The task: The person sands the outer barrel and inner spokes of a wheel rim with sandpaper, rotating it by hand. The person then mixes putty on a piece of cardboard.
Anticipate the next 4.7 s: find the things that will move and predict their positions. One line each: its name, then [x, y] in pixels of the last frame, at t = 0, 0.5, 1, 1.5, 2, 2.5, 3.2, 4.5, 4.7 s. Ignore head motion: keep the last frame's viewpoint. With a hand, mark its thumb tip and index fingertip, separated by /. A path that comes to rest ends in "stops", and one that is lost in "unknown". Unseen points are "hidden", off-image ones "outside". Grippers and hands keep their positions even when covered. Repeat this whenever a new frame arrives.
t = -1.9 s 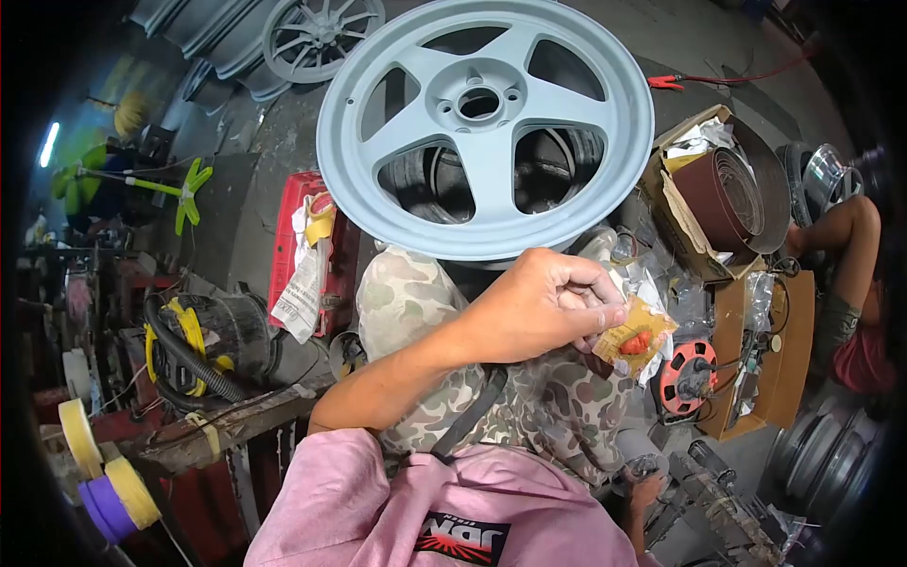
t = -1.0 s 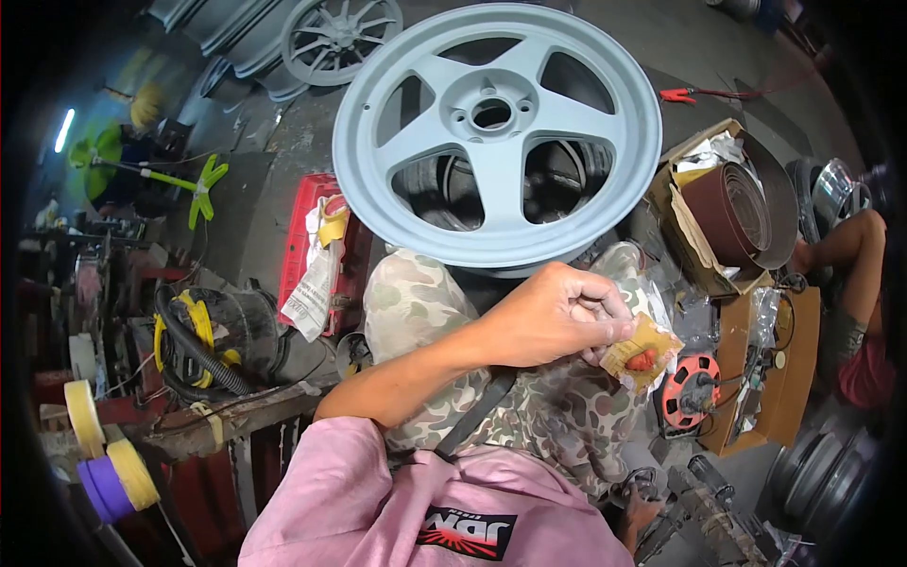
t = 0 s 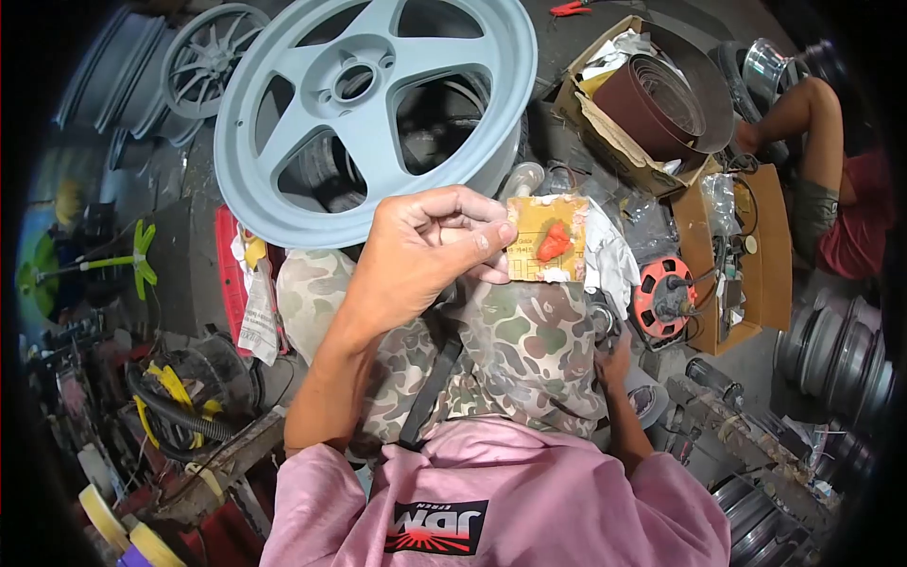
cardboard piece with orange putty: [547, 240] [519, 215] [468, 176] [470, 149] [493, 158] [492, 178] [473, 191] [448, 166] [450, 168]
thin metal putty knife: hidden hidden hidden hidden [658, 417] [690, 299] [549, 235] [533, 232] [527, 227]
left hand: [502, 229]/[504, 219] [476, 205]/[479, 200] [430, 186]/[431, 165] [438, 178]/[438, 162] [450, 183]/[458, 176] [461, 205]/[455, 184] [443, 228]/[438, 227] [421, 202]/[408, 213] [419, 203]/[399, 218]
right hand: [589, 344]/[617, 325] [615, 363]/[626, 370] [653, 424]/[659, 420] [639, 403]/[642, 401] [665, 430]/[661, 425] [695, 323]/[680, 327] [580, 261]/[579, 249] [561, 263]/[548, 221] [564, 260]/[548, 220]

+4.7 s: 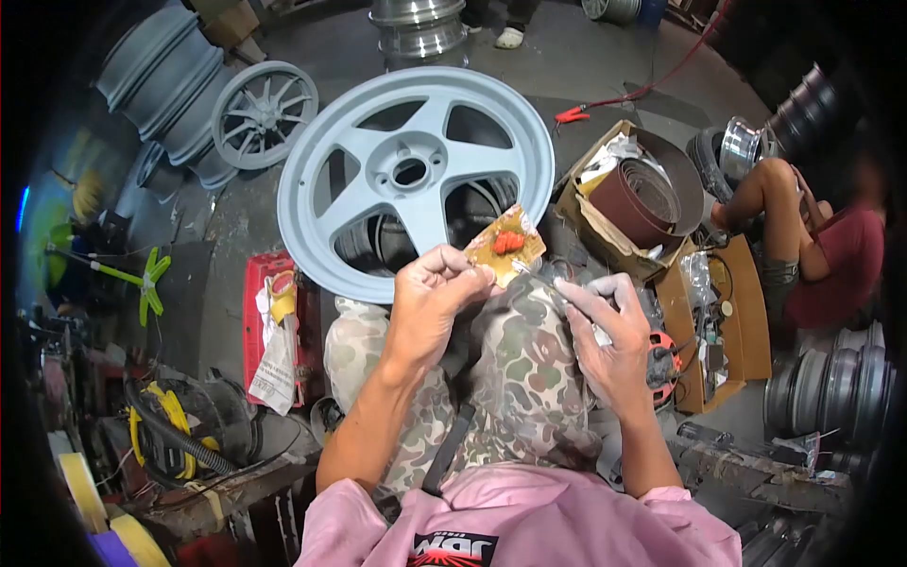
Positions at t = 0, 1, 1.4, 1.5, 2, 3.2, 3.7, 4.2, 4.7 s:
cardboard piece with orange putty: [506, 247] [496, 238] stops
thin metal putty knife: [553, 288] [544, 279] [550, 279] [549, 276] [541, 271] [540, 282] [544, 277] [542, 275] [549, 275]
right hand: [576, 311]/[568, 282] [556, 307]/[553, 278] [572, 314]/[566, 283] [571, 310]/[564, 279] [569, 304]/[559, 273] [572, 315]/[561, 285] [569, 313]/[558, 282] [569, 313]/[560, 282] [577, 303]/[567, 278]

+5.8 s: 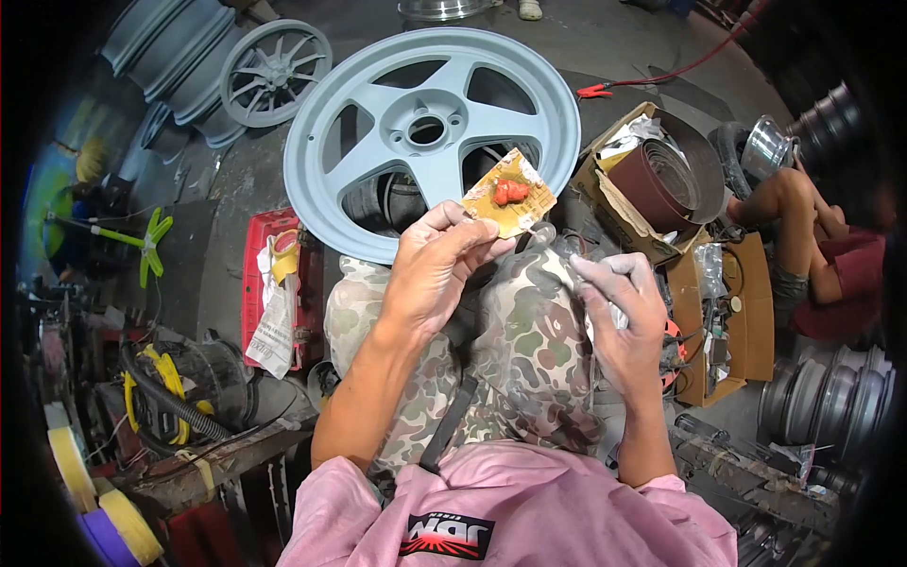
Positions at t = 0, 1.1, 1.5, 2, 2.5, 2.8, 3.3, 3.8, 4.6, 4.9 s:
right hand: [587, 289]/[582, 258] [596, 282]/[586, 259] [577, 285]/[573, 254] [584, 287]/[580, 254] [583, 285]/[575, 251] [584, 285]/[579, 251] [587, 283]/[579, 251] [589, 273]/[580, 248] [568, 289]/[564, 255] [580, 281]/[579, 253]

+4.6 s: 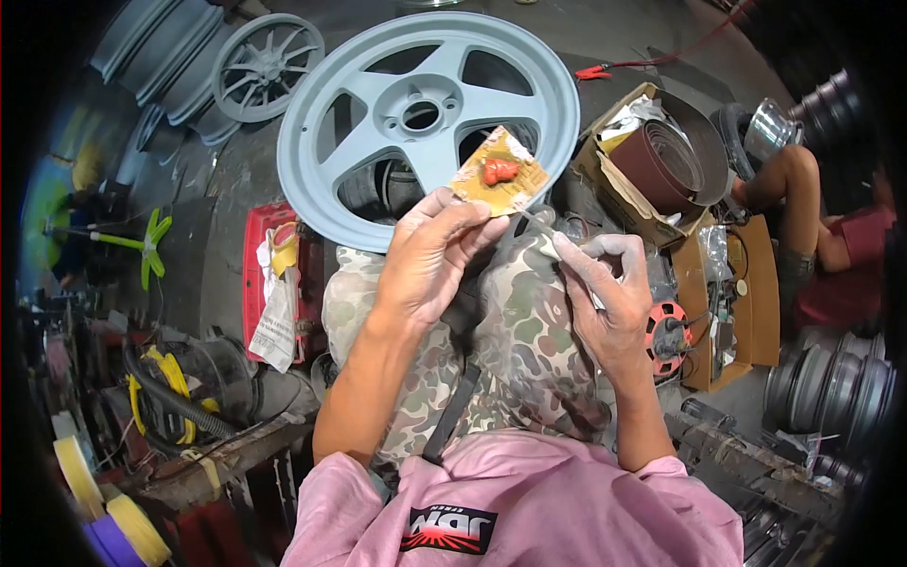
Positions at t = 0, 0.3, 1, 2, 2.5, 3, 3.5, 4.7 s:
cardboard piece with orange putty: [499, 173] [497, 178] [484, 190] [616, 367] [624, 399] [640, 334] [518, 212] [253, 117]
thin metal putty knife: [547, 231] [567, 239] [642, 249] [645, 263] [648, 272] [680, 260] [524, 163] [219, 117]
grey-blue five-spoke wheel rim: [425, 129] [425, 129] [425, 129] [425, 129] [425, 129] [425, 129] [425, 129] [440, 199]
crumpled white rag: [592, 295] [592, 295] [592, 295] [664, 291] [608, 283] hidden hidden hidden
left hand: [474, 203]/[472, 201] [470, 209]/[473, 189] [451, 219]/[504, 195] [591, 355]/[596, 349] [592, 381]/[603, 365] [601, 331]/[596, 320] [476, 230]/[474, 219] [236, 136]/[245, 129]
right hand: [570, 274]/[565, 239] [582, 265]/[580, 237] [640, 269]/[632, 270] [668, 304]/[658, 286] [625, 282]/[631, 283] [694, 239]/[652, 234] [514, 135]/[492, 142] [460, 298]/[486, 263]

